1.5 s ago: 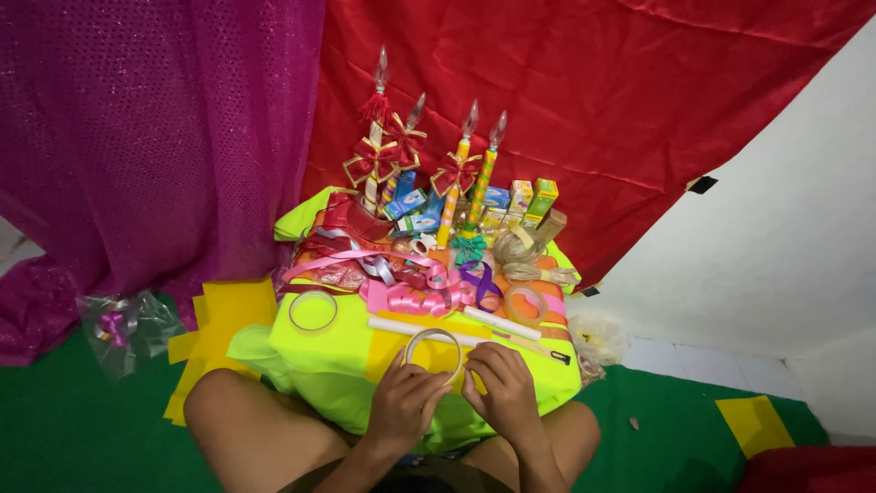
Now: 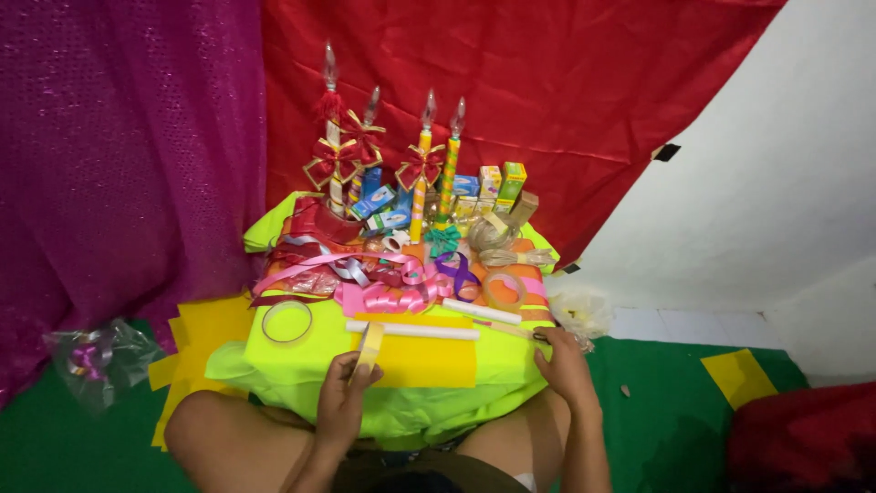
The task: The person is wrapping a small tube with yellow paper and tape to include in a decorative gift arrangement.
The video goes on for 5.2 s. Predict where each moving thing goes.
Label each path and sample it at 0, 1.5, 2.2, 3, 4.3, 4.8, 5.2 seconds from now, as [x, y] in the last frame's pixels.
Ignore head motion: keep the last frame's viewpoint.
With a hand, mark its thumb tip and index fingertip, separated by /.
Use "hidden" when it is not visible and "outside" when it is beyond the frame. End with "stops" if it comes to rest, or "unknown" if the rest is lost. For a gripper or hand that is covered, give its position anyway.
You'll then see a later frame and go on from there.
cream masking tape roll: [370, 349] [410, 347] [411, 348] stops
cream utility knife: [516, 331] [487, 386] [465, 378] stops
left hand: [363, 366]/[363, 358] [394, 366]/[417, 367] [402, 372]/[420, 376] [419, 368]/[419, 377] stops
right hand: [537, 351]/[535, 331] [513, 399]/[509, 382] [492, 394]/[486, 372] [490, 397]/[483, 375] stops

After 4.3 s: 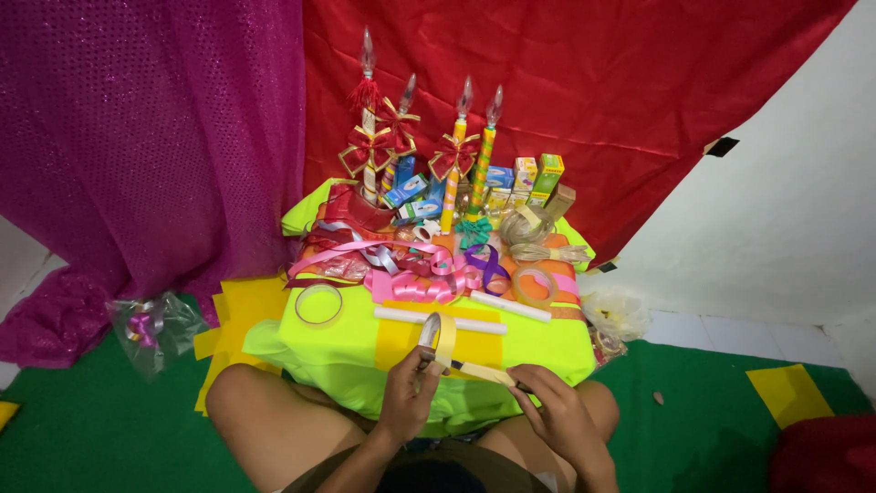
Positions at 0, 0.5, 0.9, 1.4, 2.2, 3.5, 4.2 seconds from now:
cream masking tape roll: [438, 341] [438, 340] [438, 340] [439, 340] [418, 331] [478, 367] [474, 361]
cream utility knife: [486, 374] [486, 375] [486, 374] [486, 375] [504, 380] [525, 347] [505, 358]
left hand: [439, 366]/[441, 367] [440, 363]/[440, 370] [440, 362]/[442, 368] [432, 360]/[440, 372] [414, 350]/[413, 331] [466, 392]/[458, 377] [454, 357]/[457, 353]
right hand: [511, 394]/[508, 373] [510, 395]/[507, 374] [510, 396]/[506, 374] [510, 395]/[506, 375] [525, 400]/[520, 378] [489, 374]/[488, 357] [484, 368]/[484, 347]

